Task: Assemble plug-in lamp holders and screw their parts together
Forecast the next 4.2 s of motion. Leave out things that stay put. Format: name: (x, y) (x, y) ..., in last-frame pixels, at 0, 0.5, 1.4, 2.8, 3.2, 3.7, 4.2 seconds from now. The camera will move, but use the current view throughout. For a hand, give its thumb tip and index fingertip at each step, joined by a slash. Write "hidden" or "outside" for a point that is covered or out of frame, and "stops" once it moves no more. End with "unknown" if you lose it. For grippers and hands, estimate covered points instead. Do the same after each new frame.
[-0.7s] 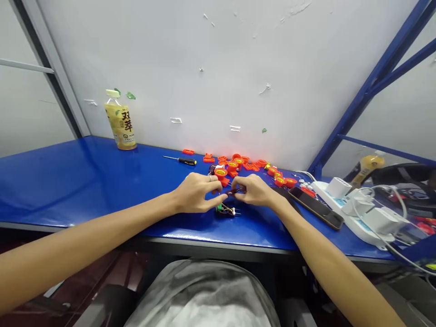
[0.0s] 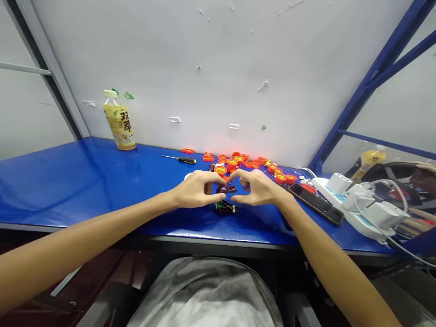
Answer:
dark plug-in lamp holder body: (225, 208) (229, 207) (227, 205) (228, 200) (224, 198) (223, 182) (224, 187)
dark lamp holder cover shell: (226, 189) (225, 201) (226, 200) (227, 196) (224, 196) (224, 180) (224, 184)
left hand: (225, 196)/(226, 189) (224, 209)/(229, 201) (228, 210)/(231, 200) (227, 208)/(234, 194) (221, 203)/(224, 196) (224, 186)/(224, 177) (225, 192)/(225, 181)
right hand: (235, 197)/(232, 184) (239, 199)/(237, 197) (235, 212)/(235, 207) (236, 208)/(244, 205) (233, 204)/(239, 207) (237, 184)/(236, 184) (235, 191)/(233, 185)

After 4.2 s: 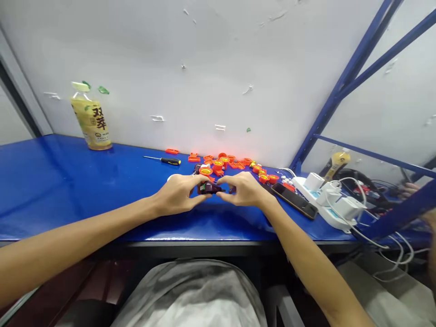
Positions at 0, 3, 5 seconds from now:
dark plug-in lamp holder body: (208, 189) (213, 200) (212, 185)
dark lamp holder cover shell: (208, 186) (213, 198) (211, 184)
left hand: (208, 194)/(209, 183) (186, 169)/(187, 168) unknown
right hand: (219, 193)/(217, 187) (221, 199)/(223, 202) (213, 188)/(220, 184)

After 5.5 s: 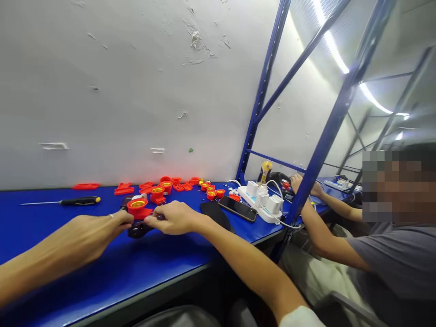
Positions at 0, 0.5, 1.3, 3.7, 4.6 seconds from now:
dark plug-in lamp holder body: (138, 229) (140, 234) (140, 234) hidden (108, 274)
dark lamp holder cover shell: (138, 227) (140, 232) (140, 232) hidden (106, 271)

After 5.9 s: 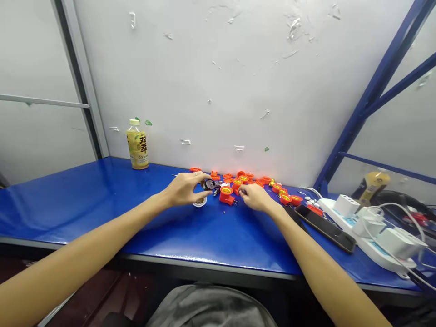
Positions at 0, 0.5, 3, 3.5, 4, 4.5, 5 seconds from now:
dark plug-in lamp holder body: (210, 184) (205, 179) hidden (228, 201) (225, 198) (222, 195) (226, 194)
dark lamp holder cover shell: (209, 183) (205, 178) hidden (227, 201) (224, 197) (222, 194) (226, 193)
small red-handled screwdriver: hidden hidden hidden hidden hidden (249, 185) (248, 214)
right hand: (242, 192)/(240, 196) (227, 208)/(223, 207) (235, 201)/(237, 202) (232, 205)/(237, 202) (236, 209)/(240, 208) (239, 185)/(237, 196) (227, 189)/(238, 198)

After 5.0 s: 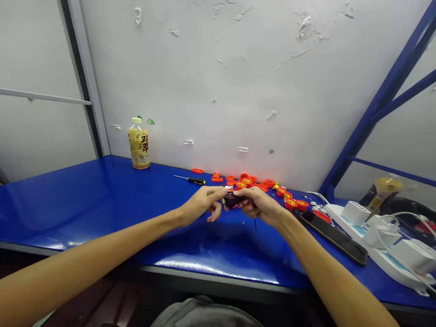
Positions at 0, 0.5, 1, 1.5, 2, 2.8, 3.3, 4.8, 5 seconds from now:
dark plug-in lamp holder body: (232, 199) (231, 204) (230, 201) (228, 197) (228, 194) (227, 193) (223, 194) stops
dark lamp holder cover shell: (232, 197) (231, 202) (230, 200) (228, 195) (228, 193) (226, 191) (223, 192) stops
small red-handled screwdriver: (255, 220) (255, 223) (262, 217) (267, 217) (261, 213) (254, 209) stops
black smartphone with pink wallpaper: (300, 221) (300, 221) (300, 221) (300, 221) (300, 221) (298, 228) (319, 232) (323, 245) (323, 245)
left hand: (232, 194)/(234, 202) (237, 202)/(233, 211) (238, 199)/(234, 209) (239, 202)/(235, 198) (236, 202)/(232, 193) (233, 201)/(229, 192) stops
right hand: (234, 193)/(244, 203) (233, 199)/(249, 204) (233, 198)/(244, 206) (234, 196)/(240, 207) (271, 202)/(273, 207) (294, 230)/(307, 237) (308, 228)/(300, 220) (326, 218)/(323, 222) (317, 232)/(310, 222)

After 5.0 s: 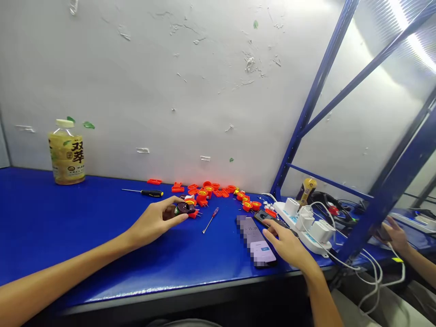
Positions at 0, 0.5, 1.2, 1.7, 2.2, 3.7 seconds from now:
right hand: (263, 231)/(260, 222) (267, 240)/(260, 222) (266, 234)/(261, 220) (264, 232)/(258, 230) (254, 226)/(256, 217) (271, 233)/(267, 227)

